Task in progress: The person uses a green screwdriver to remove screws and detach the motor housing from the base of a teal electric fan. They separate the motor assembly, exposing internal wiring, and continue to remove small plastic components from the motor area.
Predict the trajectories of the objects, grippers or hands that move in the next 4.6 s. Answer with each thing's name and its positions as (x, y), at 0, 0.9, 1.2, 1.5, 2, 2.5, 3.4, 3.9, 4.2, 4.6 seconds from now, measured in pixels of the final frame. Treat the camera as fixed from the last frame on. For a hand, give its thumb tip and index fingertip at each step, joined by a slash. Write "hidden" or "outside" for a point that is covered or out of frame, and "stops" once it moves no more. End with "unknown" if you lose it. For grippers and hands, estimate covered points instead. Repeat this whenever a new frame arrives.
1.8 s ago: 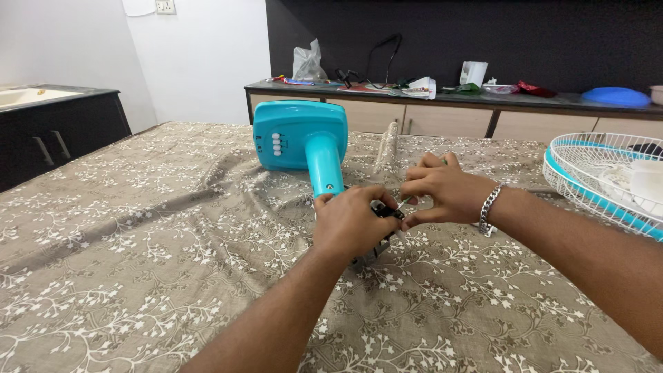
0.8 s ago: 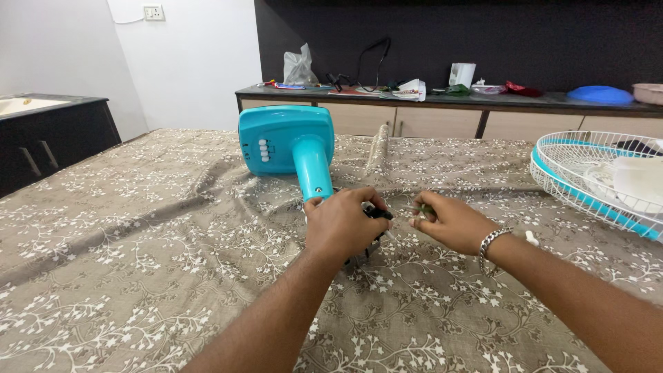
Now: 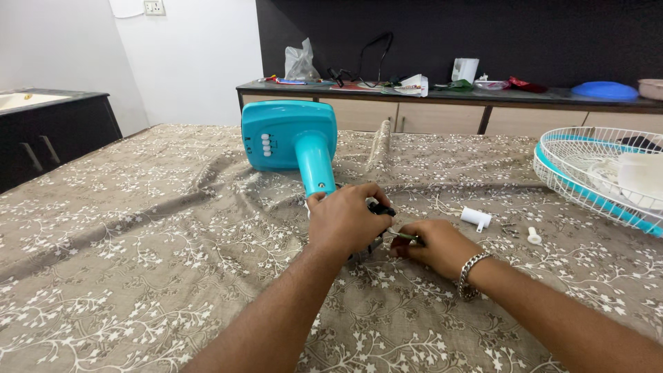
green screwdriver: (408, 237) (527, 215) (519, 200) (448, 208) (418, 224) (505, 190) (480, 214) (402, 227) (418, 236) (464, 203)
black gearbox cover: (386, 211) (386, 211) (386, 211) (386, 211) (391, 225) (473, 198) (531, 227) stops
white plastic shaft: hidden hidden hidden hidden hidden (385, 231) (385, 231) (384, 234) (393, 239) (420, 205)
white plastic gear: hidden hidden hidden hidden hidden hidden hidden hidden (391, 238) (415, 203)
left hand: (387, 224)/(384, 210) (383, 227)/(384, 213) (375, 201)/(384, 208) (371, 200)/(384, 209) (377, 203)/(381, 206) (379, 204)/(380, 204) (367, 199)/(362, 191) (372, 201)/(363, 194) (370, 202)/(365, 194) (407, 231)/(405, 195)
right hand: (400, 252)/(398, 243) (510, 231)/(520, 233) (495, 221)/(507, 221) (423, 231)/(428, 221) (397, 238)/(398, 231) (480, 200)/(482, 197) (451, 224)/(457, 232) (387, 231)/(394, 247) (396, 241)/(407, 259) (431, 211)/(423, 214)

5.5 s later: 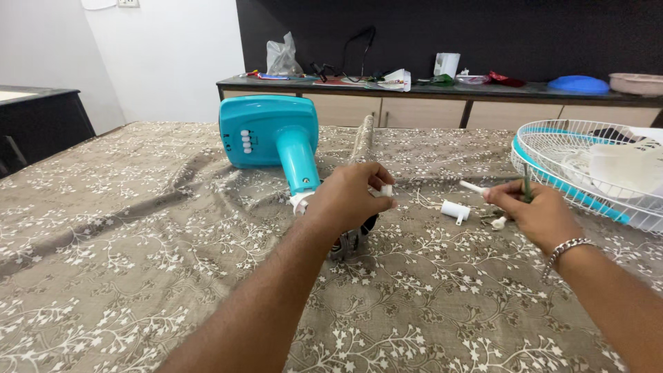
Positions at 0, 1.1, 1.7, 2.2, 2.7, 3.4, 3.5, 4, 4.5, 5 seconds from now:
teal fan stand with motor: (296, 157) (296, 157) (296, 157) (294, 161) (293, 161) (283, 158) (288, 162) (295, 161) (287, 157) (278, 101)
green screwdriver: (527, 191) (476, 209) (529, 223) (441, 184) (393, 194) (391, 205) (394, 208) (395, 210) (382, 220) (397, 184)
white plastic shaft: (476, 189) (432, 216) (515, 232) (517, 232) stops
white plastic gear: (386, 191) (427, 214) hidden hidden (506, 236) stops
left hand: (390, 205)/(384, 185) (426, 218)/(427, 179) (311, 187)/(274, 177) (324, 190)/(314, 193) (325, 194)/(312, 195) (310, 193)/(307, 196) (311, 197)/(305, 197) (304, 175)/(313, 198) (301, 174)/(310, 191) (286, 125)/(310, 146)
right hand: (490, 197)/(492, 202) (444, 209)/(430, 214) (508, 240)/(528, 230) (413, 194)/(421, 198) (375, 196)/(370, 200) (363, 201)/(361, 221) (364, 205)/(361, 218) (364, 206)/(363, 222) (354, 211)/(350, 233) (367, 185)/(375, 209)

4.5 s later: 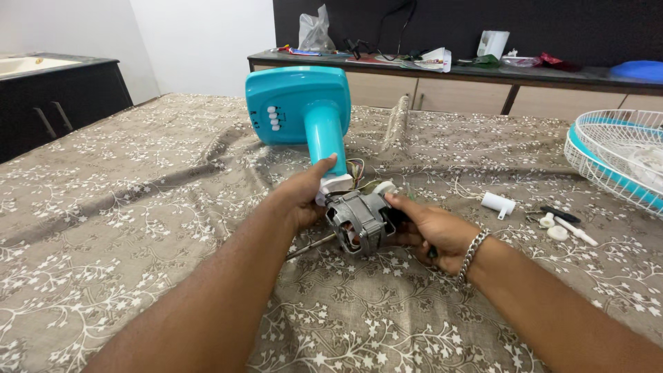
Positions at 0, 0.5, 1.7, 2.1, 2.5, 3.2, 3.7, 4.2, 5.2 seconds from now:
teal fan stand with motor: (324, 137) (319, 77) (285, 157) (273, 168) (270, 167) (278, 172) (276, 190) (270, 154) (265, 150)
green screwdriver: (418, 207) (437, 170) (456, 181) (446, 193) (440, 191) (456, 193) (454, 195) (457, 200) (466, 210)
left hand: (335, 156)/(342, 174) (324, 104)/(346, 127) (359, 167)/(354, 161) (341, 172)/(338, 158) (334, 162)/(331, 171) (380, 179)/(368, 170) (390, 186)/(385, 177) (389, 171)/(383, 165) (420, 210)/(364, 179)
right hand: (390, 196)/(383, 219) (406, 170)/(411, 196) (429, 194)/(441, 162) (427, 198)/(432, 185) (416, 191)/(429, 183) (426, 190)/(437, 186) (427, 194)/(433, 187) (424, 200)/(441, 200) (439, 215)/(441, 197)

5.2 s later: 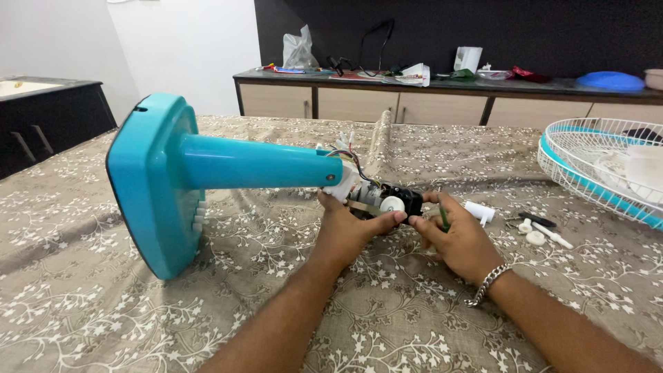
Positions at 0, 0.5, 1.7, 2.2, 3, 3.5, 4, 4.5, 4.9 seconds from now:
green screwdriver: (443, 217) (444, 217) (449, 185) (440, 191) (436, 184) (431, 187) stops
left hand: (398, 217)/(346, 189) (384, 203)/(327, 178) (392, 210)/(331, 185) stops
right hand: (418, 221)/(420, 204) (436, 224)/(433, 195) (450, 187)/(452, 177) (436, 193)/(442, 183) (436, 189)/(449, 166) (441, 192)/(445, 158) (438, 191)/(449, 164) (440, 189)/(445, 158) (441, 191)/(443, 168)

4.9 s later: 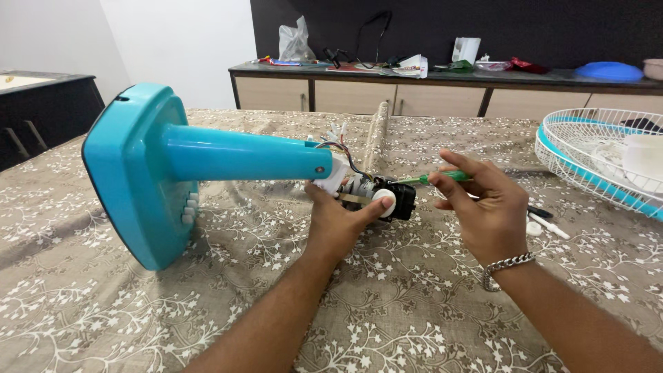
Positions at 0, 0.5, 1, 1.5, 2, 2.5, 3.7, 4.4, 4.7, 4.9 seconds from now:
green screwdriver: (432, 178) (431, 179) (424, 180) (423, 183) (408, 180) (427, 176) (423, 173) (431, 171) (427, 177) (430, 172)
right hand: (439, 180)/(441, 157) (433, 179)/(430, 158) (431, 169)/(438, 194) (422, 164)/(412, 197) (416, 179)/(418, 191) (422, 176)/(434, 176) (428, 173)/(428, 157) (440, 174)/(446, 154) (436, 177)/(440, 158) (445, 174)/(449, 155)

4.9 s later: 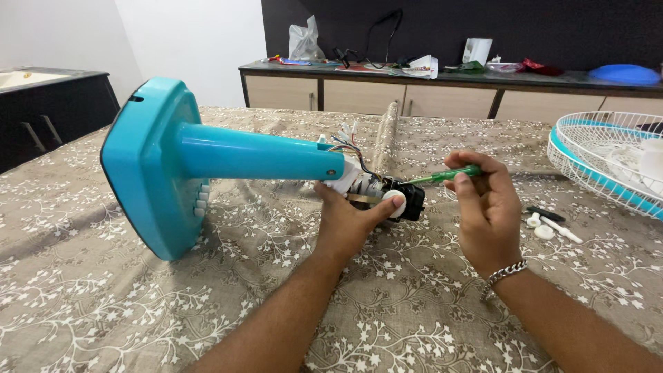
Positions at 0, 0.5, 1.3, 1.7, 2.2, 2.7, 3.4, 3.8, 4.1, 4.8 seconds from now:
green screwdriver: (441, 176) (442, 182) (443, 179) (444, 181) (439, 182) (446, 176) (444, 181) (455, 157) (423, 167) (406, 160)
right hand: (457, 178)/(461, 159) (454, 183)/(454, 163) (456, 180)/(458, 158) (455, 184)/(457, 160) (448, 184)/(454, 167) (457, 178)/(462, 160) (444, 186)/(466, 145) (434, 161)/(431, 170) (401, 184)/(411, 180) (400, 185)/(403, 175)

